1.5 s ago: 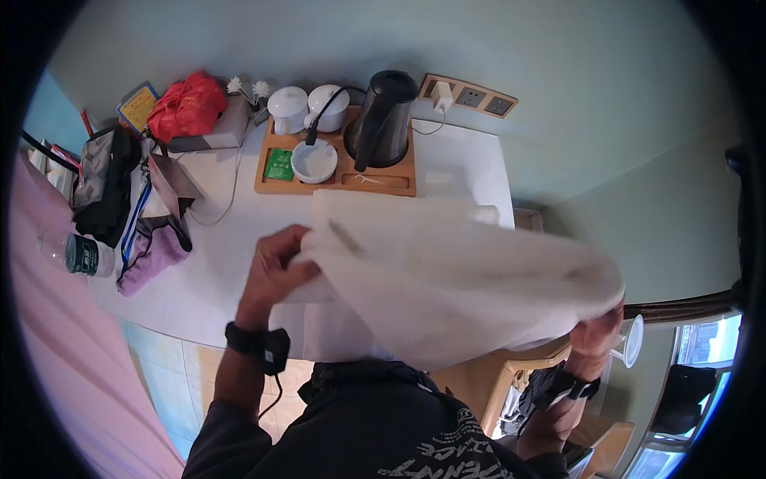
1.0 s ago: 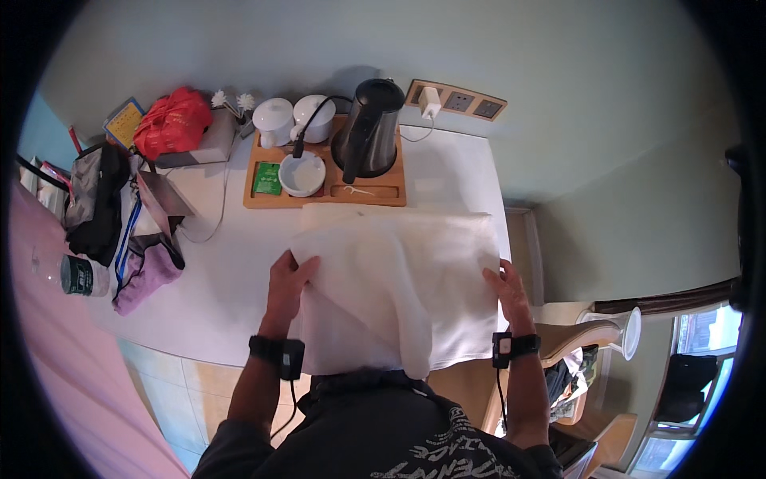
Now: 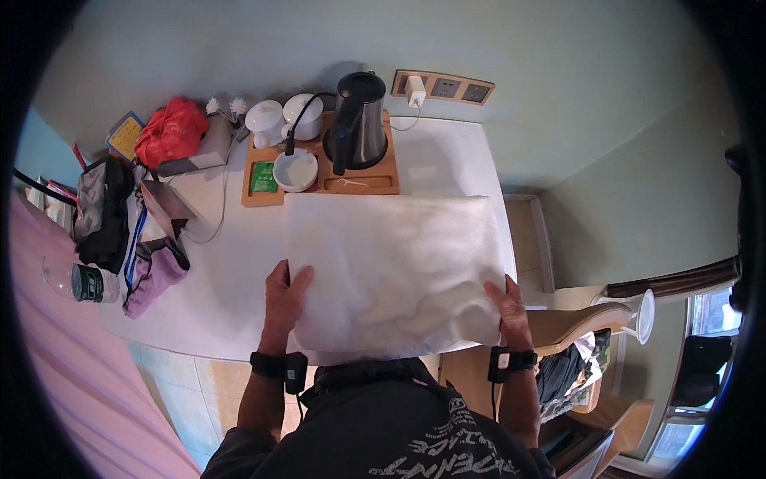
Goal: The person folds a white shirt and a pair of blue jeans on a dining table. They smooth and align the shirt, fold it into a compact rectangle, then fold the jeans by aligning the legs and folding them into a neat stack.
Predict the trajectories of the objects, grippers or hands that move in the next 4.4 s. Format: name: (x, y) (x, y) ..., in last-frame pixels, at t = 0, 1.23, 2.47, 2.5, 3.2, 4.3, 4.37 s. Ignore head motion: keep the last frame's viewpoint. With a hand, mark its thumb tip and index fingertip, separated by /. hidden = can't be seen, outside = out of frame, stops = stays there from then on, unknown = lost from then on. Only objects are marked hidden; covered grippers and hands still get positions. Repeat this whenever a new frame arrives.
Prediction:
white folded towel: (395, 273) (393, 278) (410, 267) stops
left hand: (308, 272)/(308, 264) (300, 246)/(279, 229) (341, 229)/(329, 202) (341, 228)/(329, 202) (347, 259)/(342, 229) (406, 331)/(413, 312) (427, 350)/(435, 336)
right hand: (488, 284)/(487, 277) (481, 289)/(502, 274) (461, 226)/(471, 207) (461, 225)/(470, 206) (480, 276)/(487, 265) (457, 371)/(463, 361) (462, 382)/(466, 374)

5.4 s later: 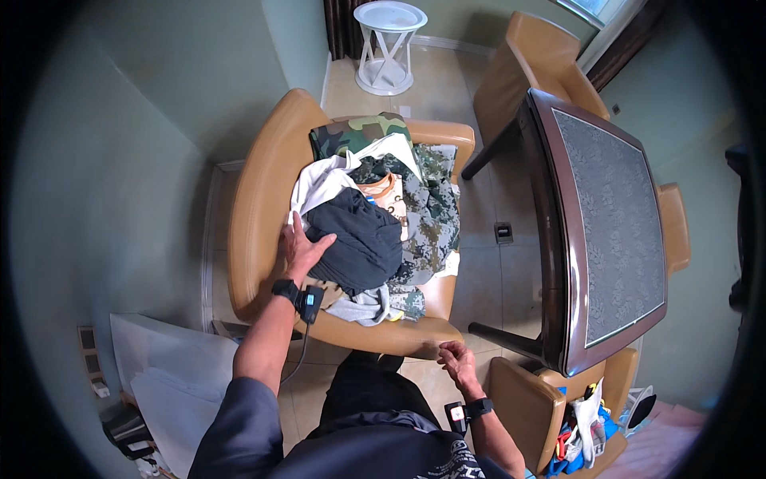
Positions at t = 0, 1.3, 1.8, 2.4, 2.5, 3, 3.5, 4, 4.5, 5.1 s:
white polo shirt with blue collar: (322, 181) (442, 281) (558, 260) (613, 250) (613, 250) (615, 252) (603, 244) (599, 231) (601, 209) (610, 209)
dark gray pants: (356, 239) (474, 324) (573, 310) (612, 286) (613, 284) (608, 289) (603, 297) (642, 292) (645, 259) (645, 259)
left hand: (333, 237)/(293, 210) (461, 334)/(448, 315) (550, 317)/(556, 294) (576, 296)/(580, 282) (575, 278)/(577, 264) (585, 253)/(585, 251) (579, 210)/(575, 206) (591, 177)/(593, 175) (581, 165)/(579, 163) (568, 152)/(570, 137)
right hand: (441, 350)/(439, 348) (459, 315)/(447, 309) (561, 295)/(550, 283) (587, 310)/(588, 309) (584, 310)/(585, 306) (596, 318)/(600, 313) (587, 315)/(587, 316) (624, 298)/(626, 299) (597, 250)/(600, 250) (613, 276)/(614, 279)

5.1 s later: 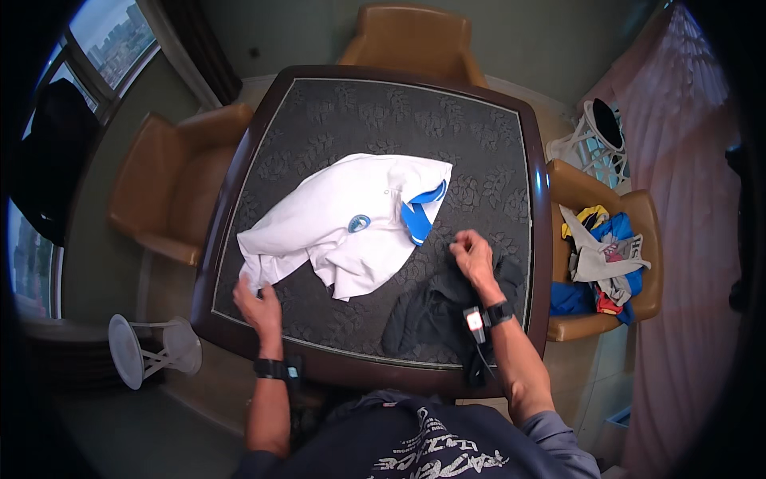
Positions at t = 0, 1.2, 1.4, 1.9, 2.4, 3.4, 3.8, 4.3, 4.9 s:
white polo shirt with blue collar: (353, 219) (341, 240) (346, 239) (339, 240) (343, 239) (225, 85) (328, 204) (339, 213) (341, 218)
left hand: (264, 285)/(243, 274) (377, 319)/(364, 301) (401, 319)/(389, 288) (372, 303)/(372, 295) (374, 314)/(372, 309) (127, 43)/(130, 15) (401, 283)/(410, 271) (364, 301)/(358, 283) (321, 325)/(316, 317)
right hand: (452, 247)/(457, 238) (410, 285)/(409, 275) (433, 261)/(443, 242) (421, 248)/(425, 233) (423, 261)/(422, 252) outside (465, 211)/(470, 212) (464, 242)/(465, 237) (384, 328)/(380, 315)

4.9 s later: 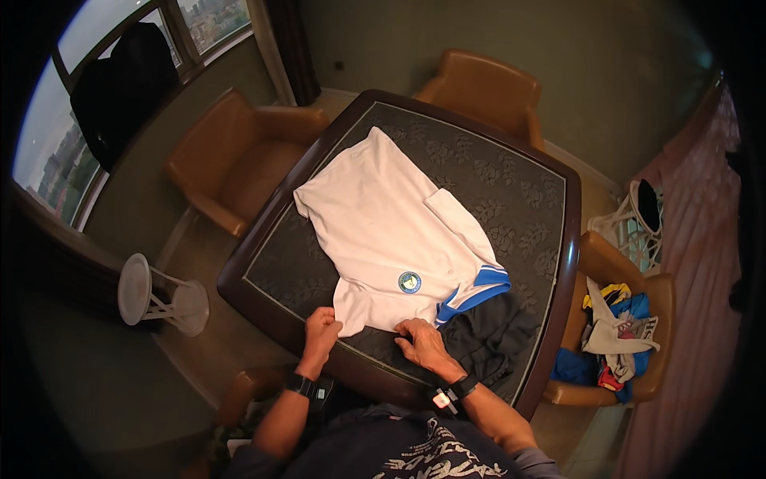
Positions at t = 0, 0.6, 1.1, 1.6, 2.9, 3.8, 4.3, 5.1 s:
white polo shirt with blue collar: (389, 234) (387, 234) (378, 224) (384, 221) (362, 215) (390, 234) (396, 225) (386, 232)
dark gray pants: (488, 338) (488, 338) (488, 338) (488, 338) (488, 338) (484, 345) (509, 341) (542, 209)
left hand: (339, 324)/(337, 315) (348, 343)/(349, 335) (353, 321)/(360, 313) (386, 265)/(389, 259) (274, 214)/(277, 201) (422, 371)/(438, 356) (453, 328)/(464, 314) (424, 214)/(430, 205)
right hand: (397, 342)/(398, 329) (358, 346)/(355, 331) (373, 341)/(370, 342) (431, 304)/(431, 305) (359, 297)/(362, 285) (463, 354)/(492, 327) (548, 321)/(556, 312) (473, 258)/(475, 251)

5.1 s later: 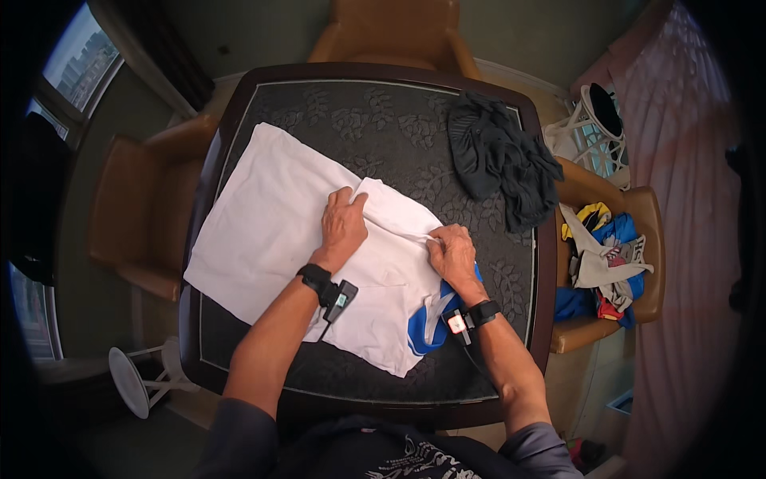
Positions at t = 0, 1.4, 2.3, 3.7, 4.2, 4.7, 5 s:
left hand: (358, 211)/(361, 197) (331, 281)/(330, 278) (343, 166)/(348, 165) (313, 158)/(312, 149) (278, 140)/(272, 127) (267, 127)/(268, 124) (268, 134)/(269, 122)
right hand: (432, 244)/(433, 235) (441, 275)/(441, 260) (482, 255)/(483, 251) (404, 182)/(408, 177) (394, 163)/(400, 166) stops

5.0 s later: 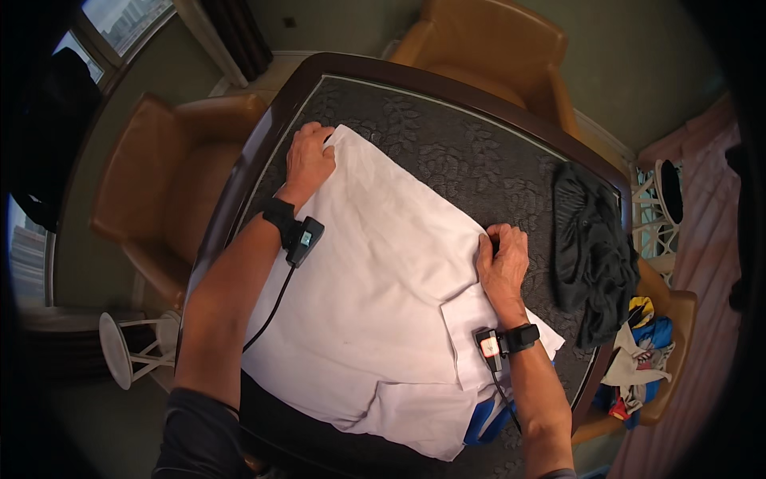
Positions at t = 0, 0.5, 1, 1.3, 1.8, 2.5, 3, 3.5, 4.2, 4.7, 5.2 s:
white polo shirt with blue collar: (369, 297) (368, 311) (385, 322) (390, 318) (391, 321) (415, 375) (412, 370) (411, 373) (437, 344) stops
left hand: (327, 146)/(331, 129) (360, 218)/(361, 196) (407, 428)/(412, 417) (429, 448)/(439, 433) (431, 447)/(430, 449) (445, 469)/(451, 463) (421, 459)/(424, 451) (332, 411)/(339, 411) (363, 351)/(361, 328) (281, 313)/(280, 310) (305, 258)/(301, 247)
right hand: (486, 237)/(491, 235) (503, 273)/(510, 262) (520, 396)/(521, 390) (501, 404)/(497, 391) (510, 400)/(504, 400) (505, 464)/(505, 461) (453, 460)/(457, 455) (464, 478)/(466, 476) (492, 440)/(494, 440) (495, 442)/(498, 440) (501, 442)/(504, 442)

